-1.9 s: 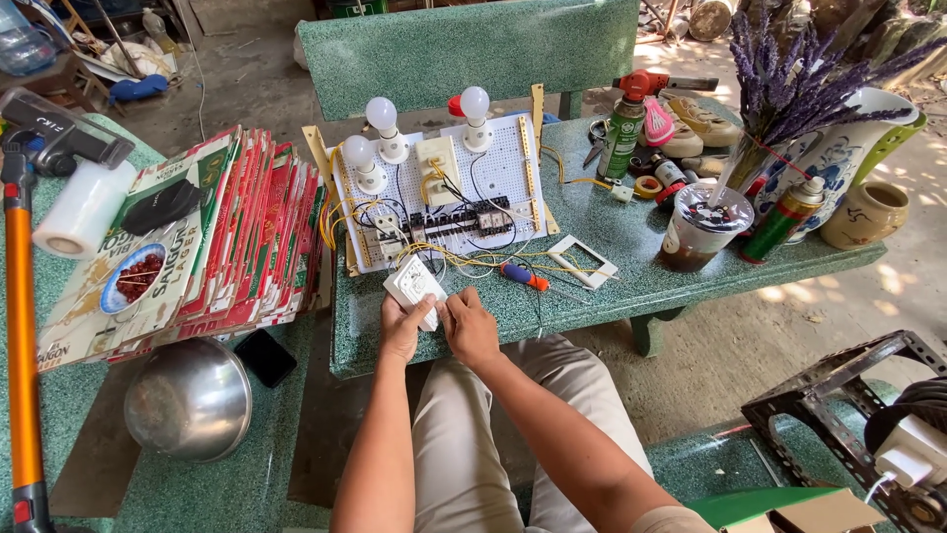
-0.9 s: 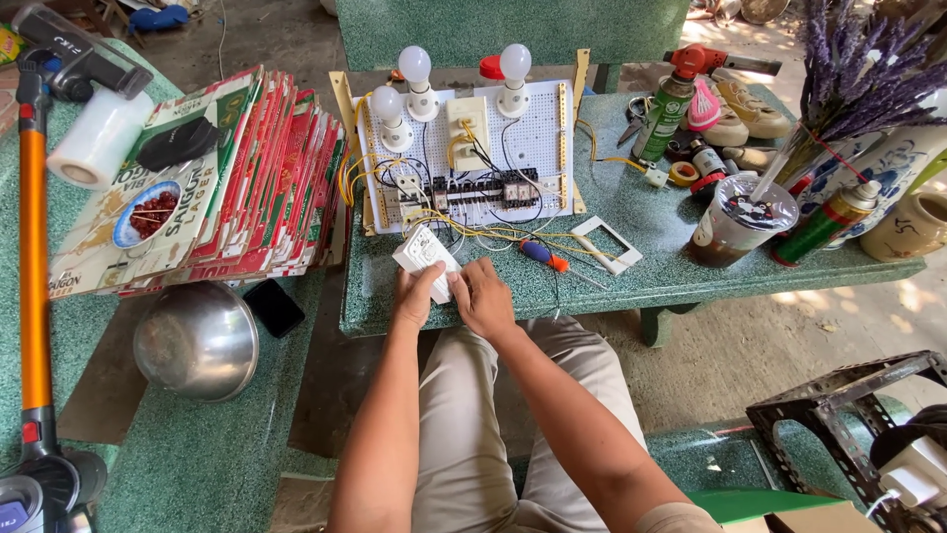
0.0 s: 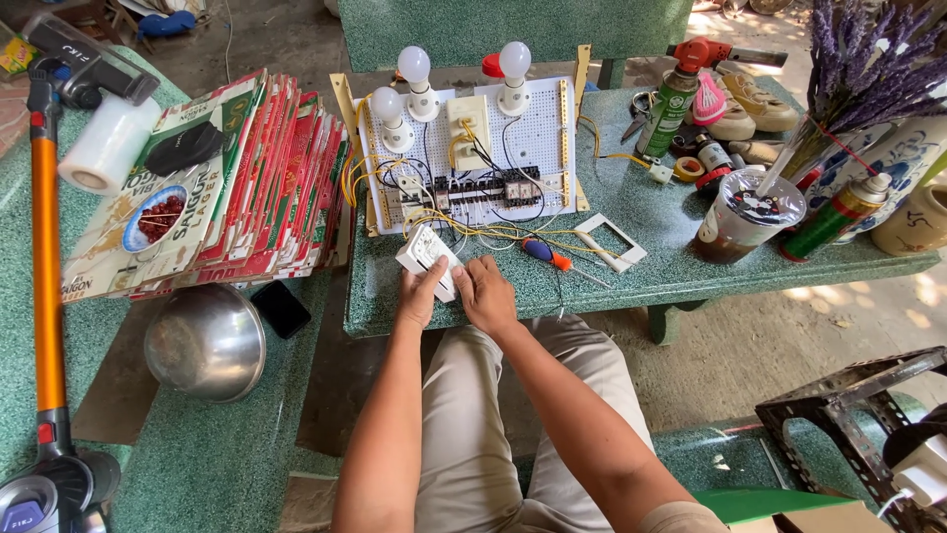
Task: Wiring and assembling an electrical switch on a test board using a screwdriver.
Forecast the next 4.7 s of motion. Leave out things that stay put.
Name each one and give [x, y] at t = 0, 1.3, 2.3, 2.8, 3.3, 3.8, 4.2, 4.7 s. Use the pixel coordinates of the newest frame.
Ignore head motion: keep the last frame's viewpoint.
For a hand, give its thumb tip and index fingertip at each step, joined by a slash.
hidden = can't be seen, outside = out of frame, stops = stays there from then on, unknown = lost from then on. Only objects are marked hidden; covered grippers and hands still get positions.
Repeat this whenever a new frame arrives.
white electrical switch with wires: [429, 261] [444, 299] [491, 390] [495, 388] [491, 381] [494, 387] stops
orange and blue screwdriver: [555, 259] [546, 236] [574, 358] [570, 355] [577, 350] [571, 332] [579, 347] [577, 344]
left hand: [451, 262]/[437, 243] [429, 291]/[447, 268] [479, 383]/[506, 332] [483, 375]/[514, 340] [492, 369]/[515, 349] [489, 372]/[512, 348] [487, 371]/[515, 352] [491, 376]/[511, 345]
right hand: [456, 269]/[466, 280] [547, 250]/[544, 226] [574, 377]/[588, 327] [568, 371]/[583, 326] [579, 367]/[586, 322] [528, 351]/[526, 337] [527, 356]/[531, 351] [523, 367]/[524, 351]

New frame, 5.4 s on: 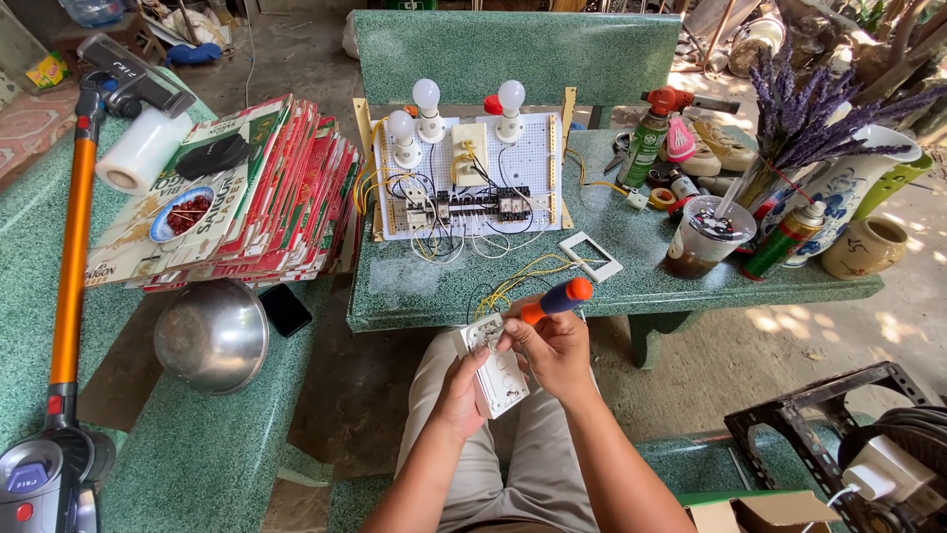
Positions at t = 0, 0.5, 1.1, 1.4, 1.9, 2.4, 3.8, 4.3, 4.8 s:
orange and blue screwdriver: [545, 305] [553, 308] [535, 304] [543, 304] [550, 308] [544, 309] [533, 316] [532, 329] [538, 339]
left hand: [487, 343]/[506, 335] [483, 337]/[501, 334] [487, 341]/[505, 336] [488, 346]/[512, 337] [485, 346]/[506, 337] [473, 342]/[502, 327] [458, 330]/[500, 323] [451, 335]/[497, 329] [462, 338]/[503, 343]
right hand: [505, 323]/[506, 318] [504, 317]/[504, 306] [503, 324]/[505, 316] [508, 324]/[507, 317] [501, 321]/[505, 311] [494, 319]/[496, 319] [490, 329]/[501, 319] [487, 335]/[493, 334] [488, 347]/[511, 339]

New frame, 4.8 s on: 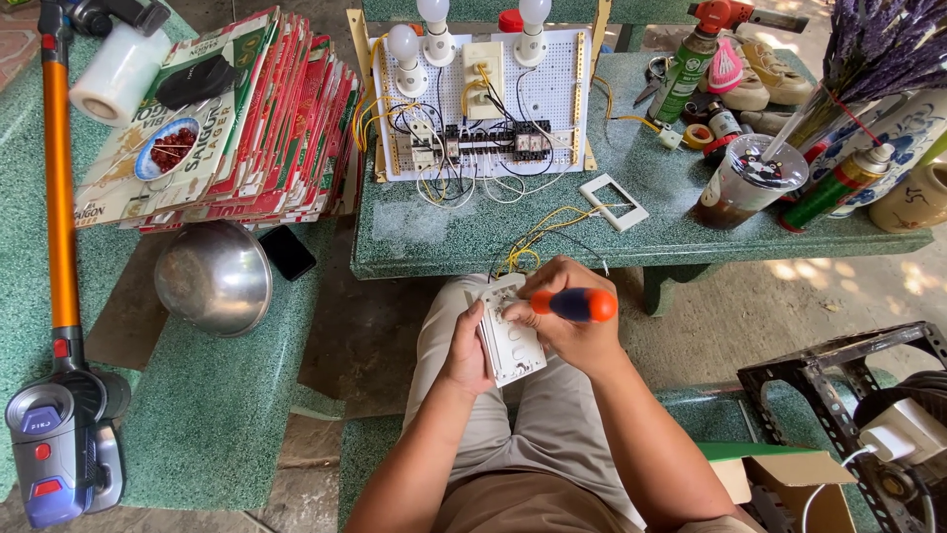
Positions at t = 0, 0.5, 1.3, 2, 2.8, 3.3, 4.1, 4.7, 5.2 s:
white electrical switch with wires: [509, 329] [479, 287] [488, 283] [486, 285] [481, 289] [495, 293] [497, 294] [495, 296] [503, 299]
orange and blue screwdriver: [559, 303] [554, 302] [508, 347] [520, 354] [583, 291] [632, 307] [581, 297] [573, 305] [582, 298]
left hand: [473, 297]/[517, 302] [432, 263]/[498, 233] [459, 298]/[507, 220] [492, 304]/[505, 224] [487, 309]/[499, 227] [505, 313]/[515, 233] [508, 318]/[515, 240] [515, 316]/[520, 244] [522, 320]/[519, 255]
right hand: [503, 312]/[528, 303] [503, 309]/[521, 278] [478, 330]/[517, 271] [480, 338]/[521, 274] [573, 311]/[561, 311] [596, 311]/[571, 283] [546, 302]/[526, 280] [508, 291]/[525, 283] [507, 286]/[526, 280]

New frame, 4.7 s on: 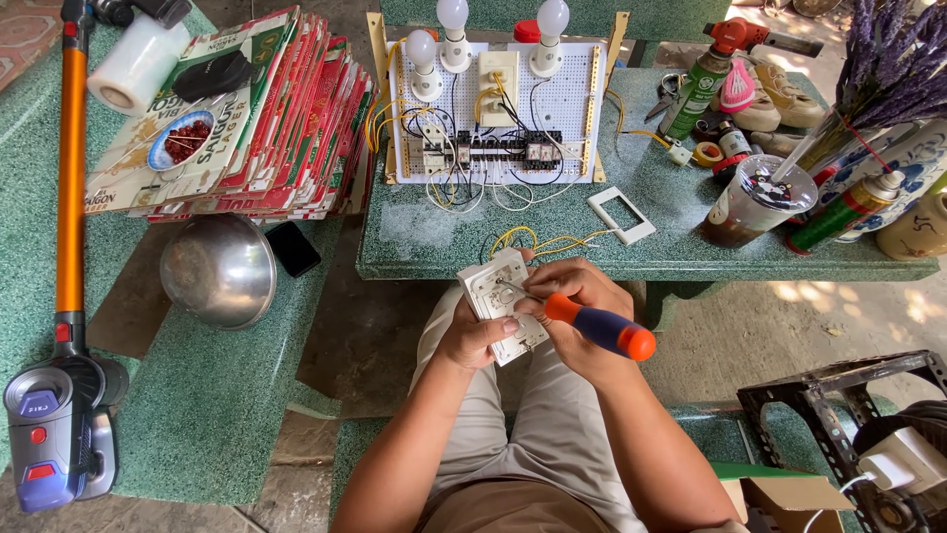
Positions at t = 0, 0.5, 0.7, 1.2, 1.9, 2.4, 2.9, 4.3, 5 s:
white electrical switch with wires: [503, 305] [510, 308] [505, 304] [504, 307] [493, 292] [477, 283] [475, 283] [485, 289] [486, 289]
orange and blue screwdriver: [583, 318] [592, 312] [589, 314] [568, 321] [575, 290] [568, 287] [573, 283] [615, 331] [574, 359]
left hand: [522, 326]/[530, 254] [528, 330]/[528, 265] [520, 326]/[525, 259] [523, 332]/[529, 264] [512, 310]/[511, 244] [502, 295]/[498, 251] [502, 296]/[497, 250] [464, 289]/[509, 223] [474, 288]/[509, 223]
right hand: [518, 301]/[535, 294] [516, 296]/[536, 291] [523, 292]/[532, 297] [521, 302]/[524, 305] [652, 299]/[548, 276] [566, 302]/[583, 273] [576, 293]/[584, 273] [601, 350]/[593, 309] [559, 393]/[556, 342]

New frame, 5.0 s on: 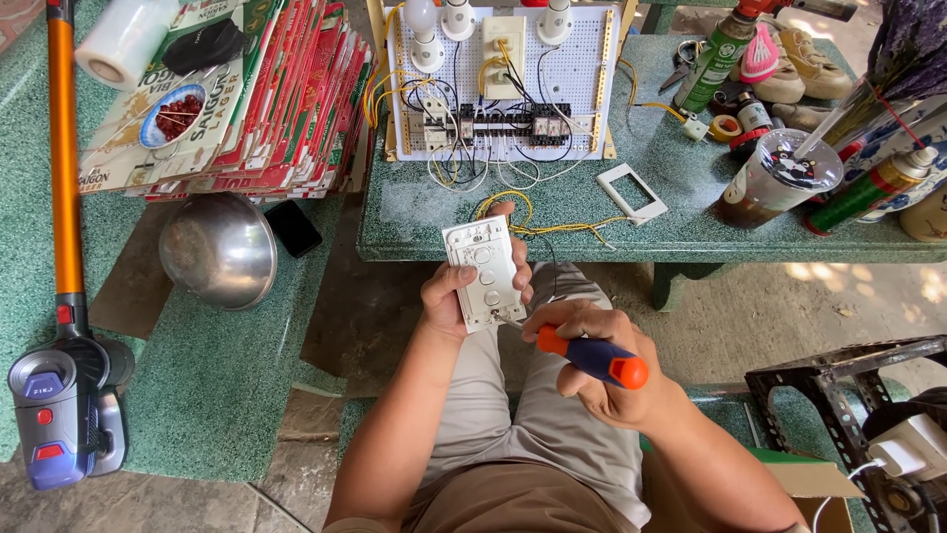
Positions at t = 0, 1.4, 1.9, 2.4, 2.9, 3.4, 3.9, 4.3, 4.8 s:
white electrical switch with wires: [485, 274] [499, 272] [495, 270] [503, 277] [500, 276] [507, 283] [506, 283] [507, 284] [499, 274]
orange and blue screwdriver: [576, 351] [573, 281] [577, 284] [587, 286] [581, 298] [573, 287] [556, 290] [560, 267] [569, 259]
left hand: [473, 273]/[510, 204] [496, 251]/[525, 245] [493, 249]/[532, 241] [498, 253]/[533, 246] [499, 252]/[524, 240] [505, 262]/[546, 257] [513, 262]/[543, 254] [512, 260]/[542, 264] [500, 256]/[531, 249]
right hand: [558, 387]/[557, 333] [523, 301]/[536, 294] [529, 303]/[529, 297] [529, 312]/[542, 302] [526, 311]/[534, 311] [521, 323]/[531, 307] [525, 316]/[531, 308] [537, 305]/[532, 293] [539, 294]/[531, 286]

